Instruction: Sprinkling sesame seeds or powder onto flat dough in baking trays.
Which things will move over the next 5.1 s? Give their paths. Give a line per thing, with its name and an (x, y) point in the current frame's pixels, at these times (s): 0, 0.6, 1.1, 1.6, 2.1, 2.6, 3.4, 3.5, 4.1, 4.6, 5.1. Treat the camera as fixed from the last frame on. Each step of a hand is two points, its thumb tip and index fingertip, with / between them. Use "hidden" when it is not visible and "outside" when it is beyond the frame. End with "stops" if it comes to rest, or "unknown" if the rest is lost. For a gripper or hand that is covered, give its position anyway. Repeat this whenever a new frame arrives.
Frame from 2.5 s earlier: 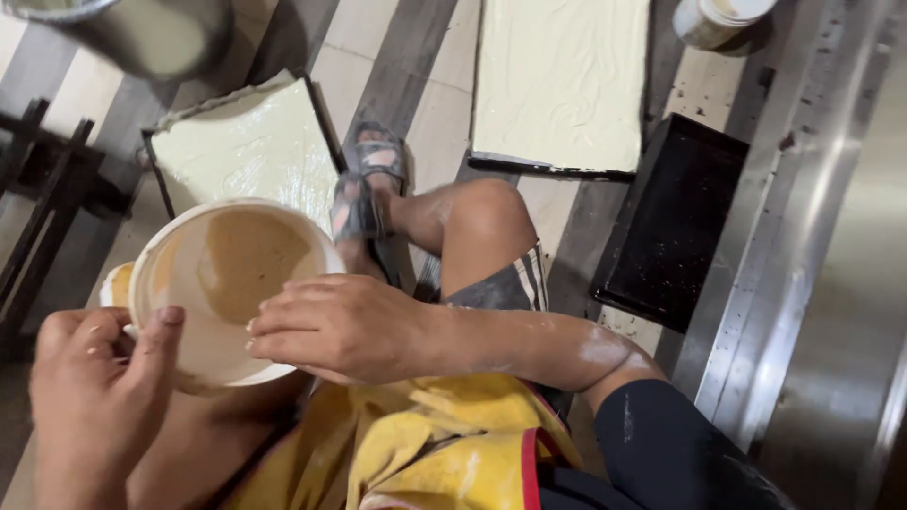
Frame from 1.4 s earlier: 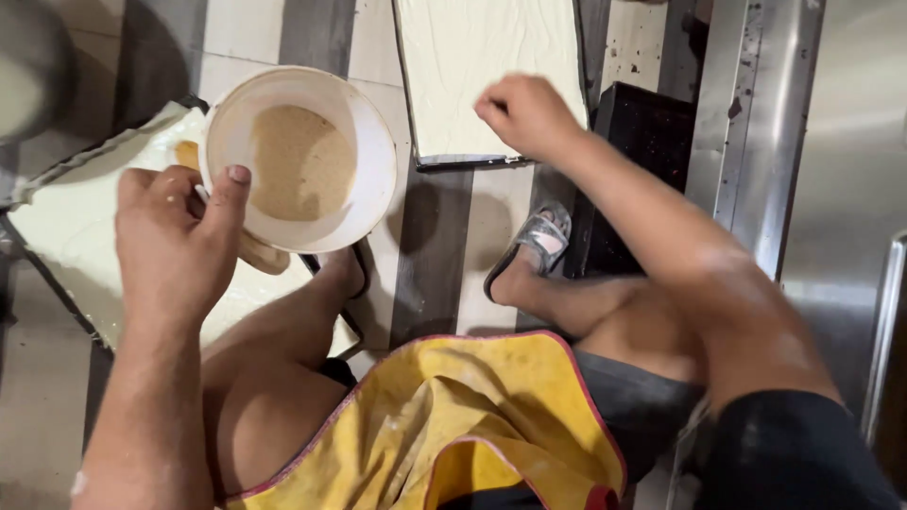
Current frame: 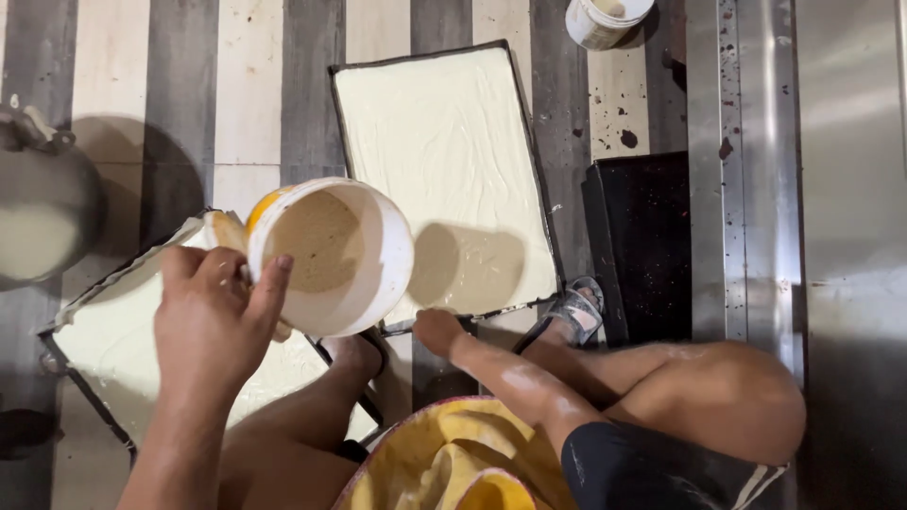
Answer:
white and yellow plastic bucket of sesame seeds: (330, 256) (423, 277) (500, 298) (369, 156) (347, 183) (340, 199) (381, 208) (381, 207) (362, 195) (351, 196) (336, 146)
left hand: (284, 264)/(245, 272) (398, 267)/(362, 255) (465, 280)/(428, 265) (330, 162)/(300, 184) (306, 181)/(271, 192) (299, 203)/(262, 208) (325, 214)/(293, 224) (326, 211)/(293, 219) (306, 208)/(278, 217) (289, 209)/(266, 216) (226, 120)/(211, 141)
right hand: (427, 329)/(426, 330) (490, 297)/(491, 290) (455, 302)/(451, 303) (510, 138)/(497, 132) (558, 180)/(547, 172) (590, 214)/(581, 212) (598, 247)/(594, 246) (595, 237)/(591, 237) (591, 192)/(585, 190) (536, 206)/(523, 201) (494, 215)/(479, 212)

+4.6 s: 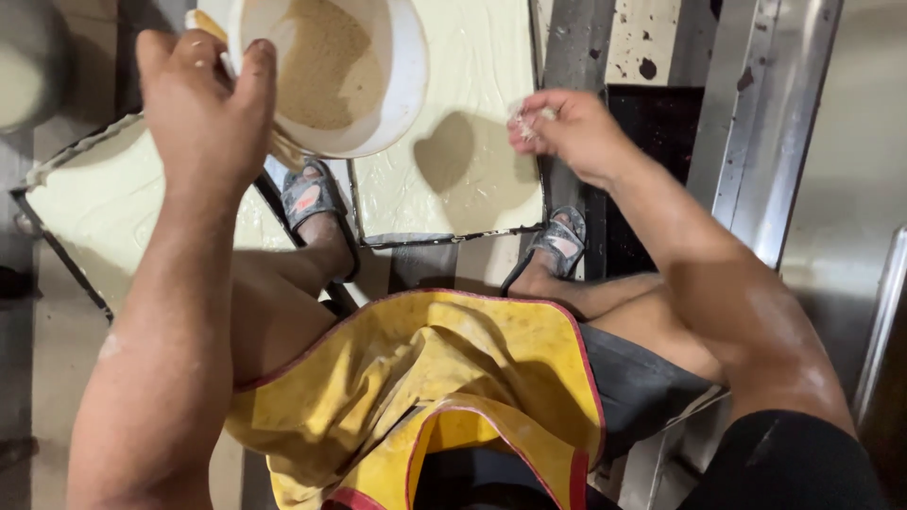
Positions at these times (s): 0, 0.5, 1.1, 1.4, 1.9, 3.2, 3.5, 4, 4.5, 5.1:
white and yellow plastic bucket of sesame seeds: (326, 64) outside outside outside (312, 1) hidden outside outside outside outside
left hand: (254, 64)/(230, 71) outside outside outside outside unknown
right hand: (528, 116)/(517, 110) (483, 119)/(468, 116) (422, 136)/(417, 128) (413, 161)/(410, 156) (392, 183)/(392, 177) (505, 184)/(497, 180) (500, 149)/(492, 143) (404, 75)/(403, 75) (327, 55)/(321, 15) outside

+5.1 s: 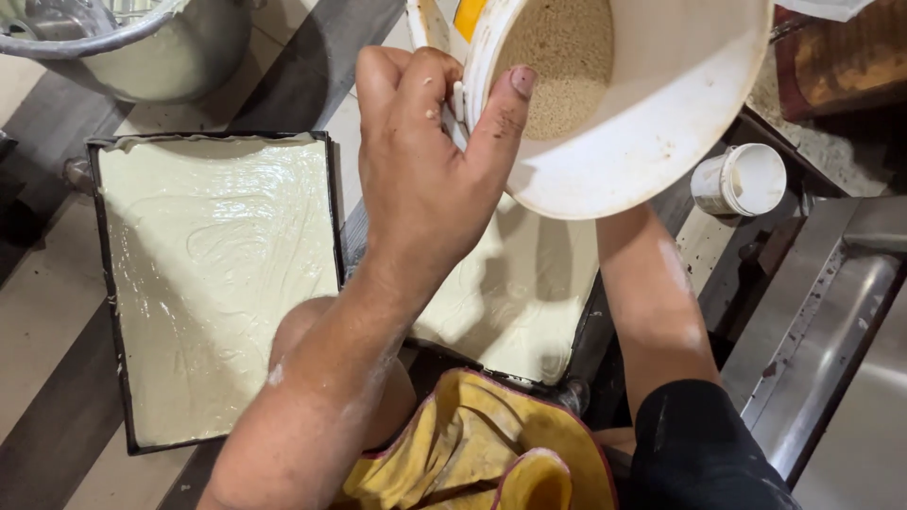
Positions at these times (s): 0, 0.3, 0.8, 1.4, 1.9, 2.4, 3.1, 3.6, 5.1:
white and yellow plastic bucket of sesame seeds: (609, 82) (608, 67) (625, 87) (625, 126) (657, 187) (665, 183) (614, 168) (643, 233) (642, 208)
left hand: (525, 84)/(467, 93) (519, 77)/(461, 96) (538, 95)/(481, 105) (548, 119)/(488, 125) (588, 162)/(529, 157) (602, 161)/(538, 158) (585, 157)/(526, 139) (628, 208)/(574, 179) (625, 181)/(566, 166)
right hand: (622, 64)/(600, 45) (622, 68)/(610, 53) (694, 76)/(694, 63) (766, 141)/(769, 128) (688, 229)/(677, 218) (680, 180)/(694, 165) (724, 194)/(732, 182) (578, 242)/(582, 239) (638, 311)/(633, 311)

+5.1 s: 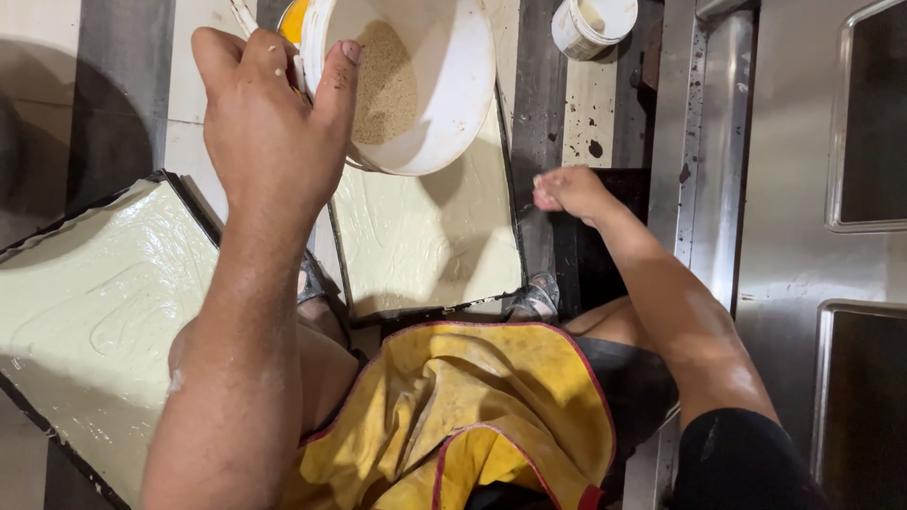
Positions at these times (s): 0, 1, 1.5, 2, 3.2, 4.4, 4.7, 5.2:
white and yellow plastic bucket of sesame seeds: (393, 74) (362, 63) (342, 48) (332, 45) (264, 18) (251, 10) (252, 13) (229, 11)
left hand: (349, 53)/(292, 69) (300, 22)/(242, 6) (279, 8)/(220, 2) (275, 9)/(211, 5) outside/(157, 14) outside/(150, 22) (221, 2)/(153, 25) (197, 3)/(128, 32)
right hand: (541, 184)/(539, 186) (481, 104)/(471, 97) (449, 19)/(438, 6) (428, 43)/(425, 24) outside outside outside outside

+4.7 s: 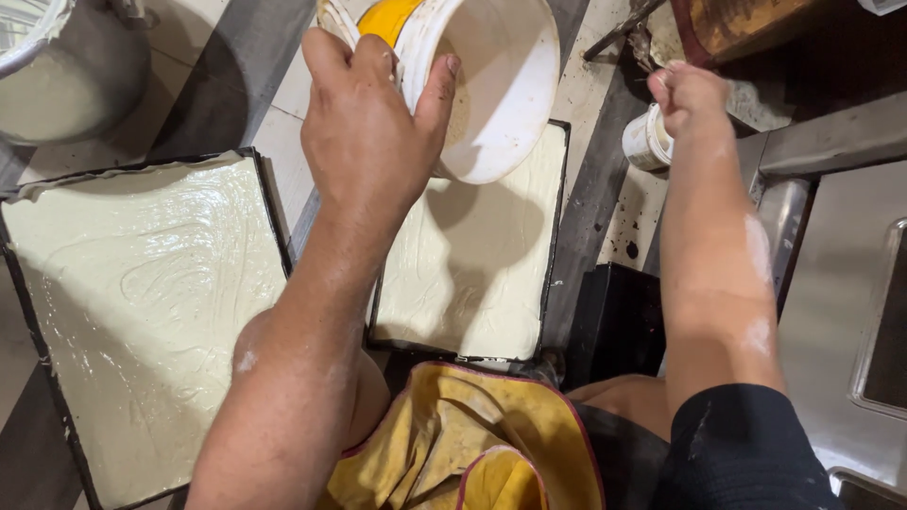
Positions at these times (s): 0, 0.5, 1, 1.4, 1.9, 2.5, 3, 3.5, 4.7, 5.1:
white and yellow plastic bucket of sesame seeds: (468, 82) (453, 76) (441, 75) (433, 70) (445, 95) (505, 117) (493, 139) (483, 150) (443, 159) (472, 183)
left hand: (451, 68)/(386, 65) (434, 64)/(365, 65) (423, 62)/(353, 63) (413, 63)/(345, 66) (415, 71)/(341, 61) (477, 95)/(414, 80) (453, 109)/(401, 75) (435, 135)/(386, 114) (384, 123)/(336, 94) (428, 160)/(377, 145)
right hand: (672, 66)/(673, 62) (591, 39)/(601, 31) (589, 54)/(593, 43) (530, 29)/(539, 24) (552, 118)/(551, 114) (651, 151)/(653, 145) (614, 222)/(611, 214) (612, 236)/(610, 232) (510, 258)/(504, 251) (556, 249)/(554, 240)

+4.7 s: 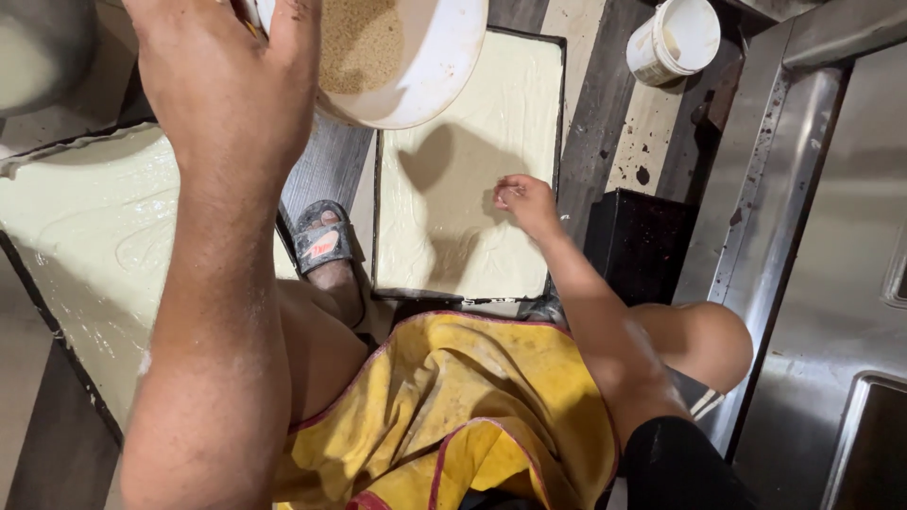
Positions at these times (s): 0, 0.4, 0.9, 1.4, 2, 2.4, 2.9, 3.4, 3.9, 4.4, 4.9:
white and yellow plastic bucket of sesame seeds: (377, 45) (417, 74) (460, 184) (436, 225) (468, 295) (451, 298) (441, 268) (444, 268) (445, 264) (449, 271) (484, 338)
left hand: (295, 1)/outside (357, 46)/(296, 34) (431, 167)/(368, 157) (409, 213)/(352, 198) (458, 284)/(410, 257) (449, 282)/(402, 256) (423, 260)/(375, 241) (425, 262)/(379, 236) (424, 256)/(374, 238) (435, 255)/(382, 229) (475, 323)/(438, 295)
right hand: (502, 190)/(496, 183) (551, 175)/(548, 165) (558, 231)/(567, 223) (564, 268)/(576, 261) (435, 294)/(438, 298) (507, 298)/(502, 285) (615, 298)/(617, 291) (600, 300)/(596, 294) (646, 246)/(643, 240) (638, 250)/(638, 244) (479, 351)/(475, 336)

